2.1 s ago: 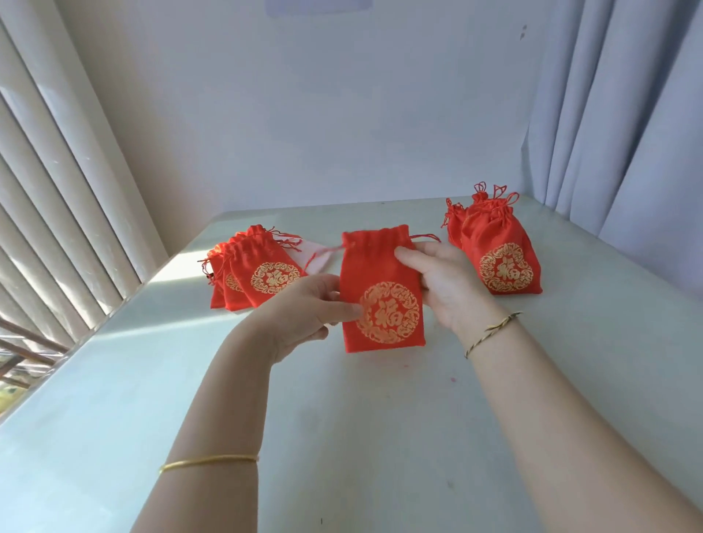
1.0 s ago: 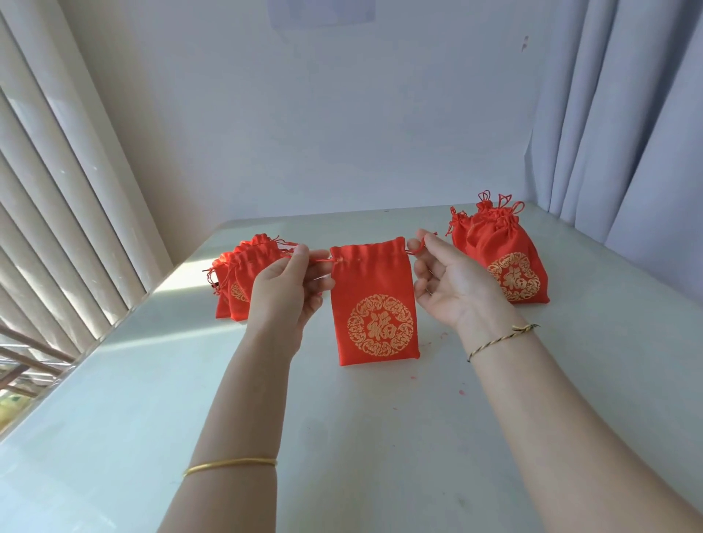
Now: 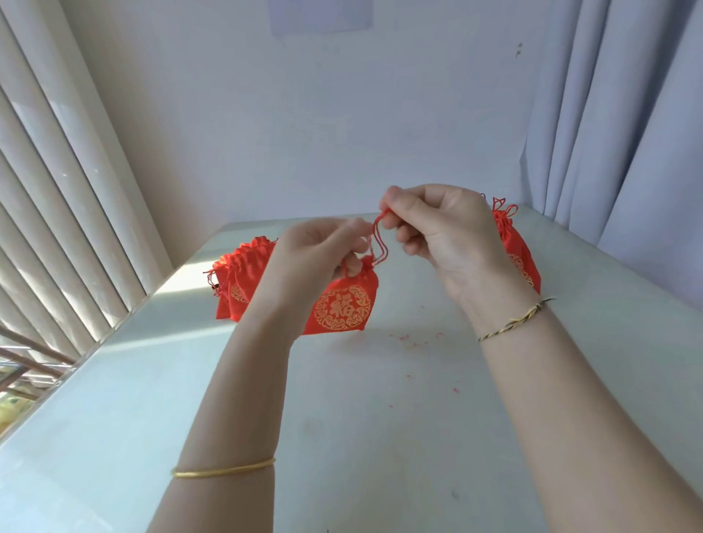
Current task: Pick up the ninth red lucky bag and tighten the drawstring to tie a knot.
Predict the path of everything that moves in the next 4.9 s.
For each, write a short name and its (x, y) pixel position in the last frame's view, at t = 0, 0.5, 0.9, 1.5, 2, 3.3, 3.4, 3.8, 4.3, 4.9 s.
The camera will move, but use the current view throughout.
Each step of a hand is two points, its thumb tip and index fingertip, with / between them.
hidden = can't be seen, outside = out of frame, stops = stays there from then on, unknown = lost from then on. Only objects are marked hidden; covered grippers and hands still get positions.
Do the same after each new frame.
red drawstring bag with gold emblem: (345, 300) (384, 343) (375, 317) (415, 327) (369, 323) (343, 294) (346, 294) (387, 324) (384, 318) (361, 315)
left hand: (359, 220)/(375, 233) (372, 229)/(388, 243) (359, 232)/(375, 233) (364, 247)/(375, 212) (361, 226)/(376, 199) (287, 195)/(326, 261) (301, 192)/(346, 239) (386, 262)/(387, 269) (359, 250)/(367, 262) (339, 239)/(346, 246)
right hand: (384, 191)/(383, 209) (392, 213)/(372, 208) (378, 226)/(384, 231) (371, 260)/(363, 259) (369, 235)/(359, 249) (418, 265)/(423, 267) (417, 257)/(420, 260) (387, 203)/(384, 227) (372, 260)/(361, 245) (350, 257)/(346, 253)

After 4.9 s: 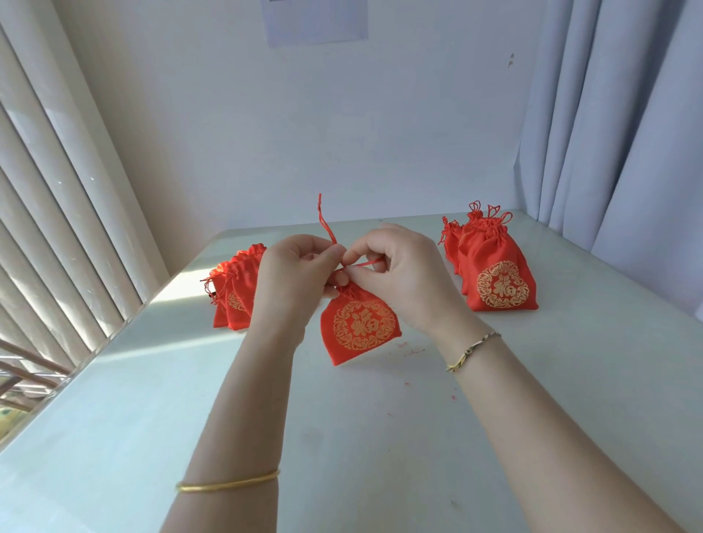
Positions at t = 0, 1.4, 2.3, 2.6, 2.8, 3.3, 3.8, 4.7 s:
red drawstring bag with gold emblem: (359, 323) (382, 316) (447, 320) (543, 317) (607, 319) (548, 289) (537, 278) (545, 280)
left hand: (337, 248)/(344, 255) (350, 260)/(351, 266) (425, 298)/(419, 257) (509, 307)/(522, 271) (554, 313)/(546, 292) (480, 278)/(489, 280) (482, 277)/(472, 262) (460, 279)/(450, 262)
right hand: (348, 266)/(344, 262) (380, 263)/(379, 264) (436, 235)/(442, 246) (522, 226)/(528, 230) (532, 228)/(534, 229) (528, 287)/(535, 289) (525, 270)/(538, 261) (543, 274)/(563, 256)

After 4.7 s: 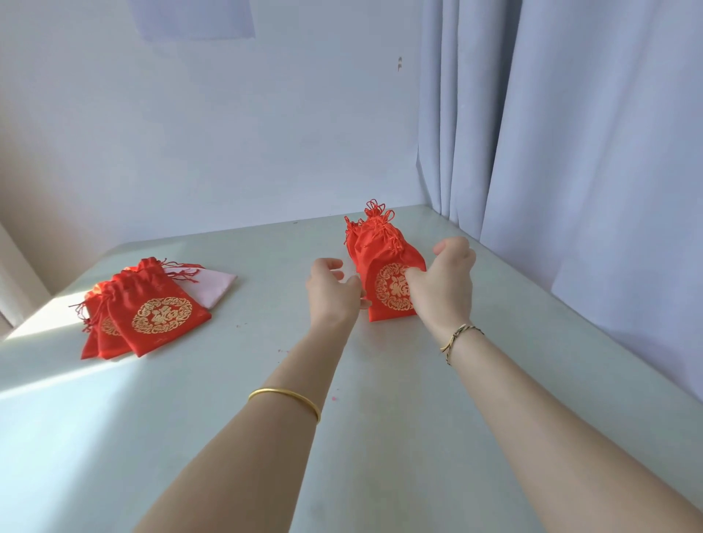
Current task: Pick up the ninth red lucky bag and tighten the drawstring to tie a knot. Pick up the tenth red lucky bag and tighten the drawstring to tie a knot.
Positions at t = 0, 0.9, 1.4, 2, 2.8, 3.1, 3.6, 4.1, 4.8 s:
red drawstring bag with gold emblem: (391, 277) (325, 285) stops
red drawstring bag with gold emblem: (154, 308) (157, 297) (275, 356) (263, 337) (253, 311) (230, 302) (261, 335) (256, 329) (276, 334)
left hand: (348, 279)/(341, 262) (178, 320)/(175, 319) (250, 323)/(247, 320) (232, 297)/(230, 296) (133, 259)/(153, 276) (177, 224)/(193, 238) (244, 265)/(257, 266) (230, 254)/(234, 262) (239, 281)/(229, 273)
right hand: (420, 267)/(436, 249) (282, 310)/(288, 296) (288, 324)/(291, 303) (295, 302)/(285, 291) (328, 263)/(337, 274) (295, 238)/(293, 250) (245, 230)/(239, 237) (248, 265)/(230, 265) (261, 263)/(237, 271)

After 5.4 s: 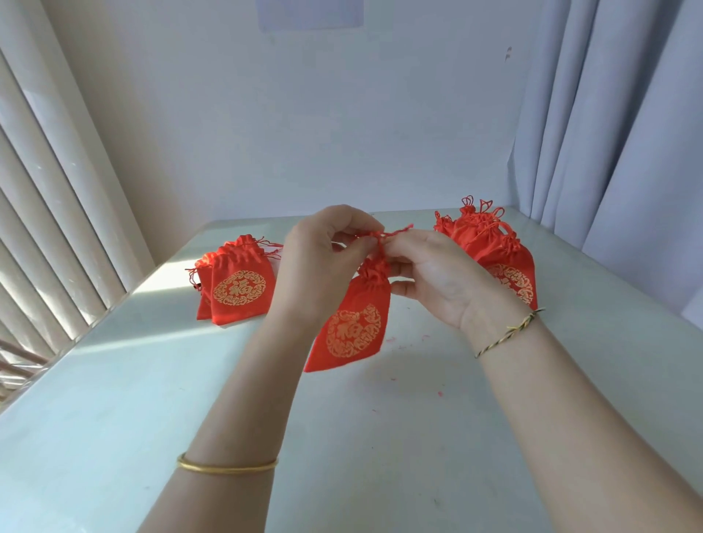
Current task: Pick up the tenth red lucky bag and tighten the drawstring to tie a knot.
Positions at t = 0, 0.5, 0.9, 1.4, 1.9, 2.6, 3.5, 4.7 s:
red drawstring bag with gold emblem: (354, 320) (347, 299) (370, 311) (371, 317) (386, 320) (361, 312) (357, 315) (527, 318)
left hand: (368, 239)/(386, 228) (332, 222)/(348, 233) (344, 228)/(351, 231) (320, 252)/(328, 250) (384, 257)/(383, 266) (347, 243)/(349, 249) (347, 246)/(361, 245) (495, 249)/(505, 260)
right hand: (377, 250)/(371, 252) (401, 230)/(407, 244) (406, 244)/(408, 256) (402, 231)/(406, 244) (382, 211)/(377, 236) (350, 257)/(352, 253) (363, 254)/(375, 259) (520, 315)/(532, 327)

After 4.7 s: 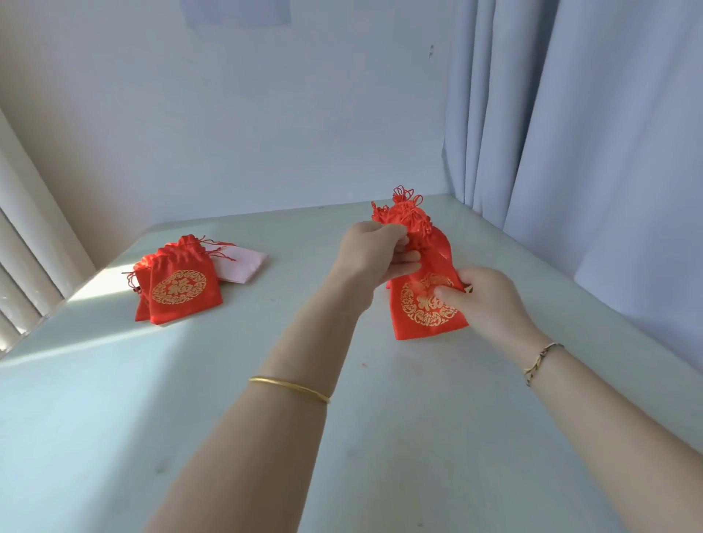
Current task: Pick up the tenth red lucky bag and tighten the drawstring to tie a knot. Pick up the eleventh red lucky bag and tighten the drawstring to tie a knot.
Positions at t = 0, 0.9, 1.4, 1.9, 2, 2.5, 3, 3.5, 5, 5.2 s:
red drawstring bag with gold emblem: (426, 290) (420, 252) (373, 272) stops
red drawstring bag with gold emblem: (179, 281) (179, 281) (206, 298) (262, 351) (262, 351) (291, 319) (267, 306) (262, 308) (265, 310) (292, 336)
left hand: (401, 232)/(407, 241) (317, 287)/(323, 272) (223, 321)/(226, 314) (232, 331)/(219, 321) (238, 322)/(233, 313) (226, 273)/(237, 282) (168, 257)/(171, 267) (261, 250)/(269, 244) (248, 246)/(233, 250) (248, 253)/(240, 242)
right hand: (433, 290)/(445, 299) (400, 267)/(414, 263) (277, 289)/(285, 282) (271, 330)/(276, 319) (291, 312)/(290, 284) (318, 273)/(311, 273) (341, 255)/(342, 268) (266, 213)/(262, 234) (253, 251)/(262, 278) (276, 236)/(261, 253)

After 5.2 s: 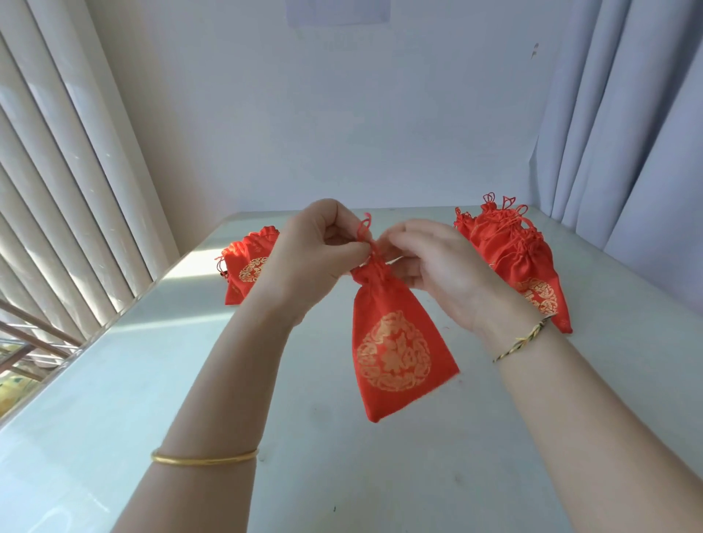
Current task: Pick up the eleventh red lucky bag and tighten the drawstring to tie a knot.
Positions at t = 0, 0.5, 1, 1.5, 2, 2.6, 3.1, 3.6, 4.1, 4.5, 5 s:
red drawstring bag with gold emblem: (394, 341) (389, 319) (390, 283) (379, 313) (385, 315) (369, 300) (405, 312) (394, 317) (376, 294) (422, 301) (534, 306)
left hand: (362, 250)/(361, 239) (374, 241)/(384, 231) (315, 216)/(336, 224) (357, 235)/(347, 226) (379, 250)/(377, 260) (357, 244)/(358, 247) (349, 238)/(362, 224) (375, 243)/(381, 233) (337, 233)/(344, 238) (382, 247)/(390, 254) (518, 317)/(495, 303)
right hand: (388, 235)/(375, 251) (389, 237)/(380, 243) (412, 232)/(420, 244) (392, 223)/(397, 241) (391, 219)/(378, 237) (362, 256)/(363, 246) (382, 245)/(379, 255) (378, 246)/(381, 255) (397, 253)/(390, 239) (415, 236)/(411, 246) (530, 284)/(532, 289)

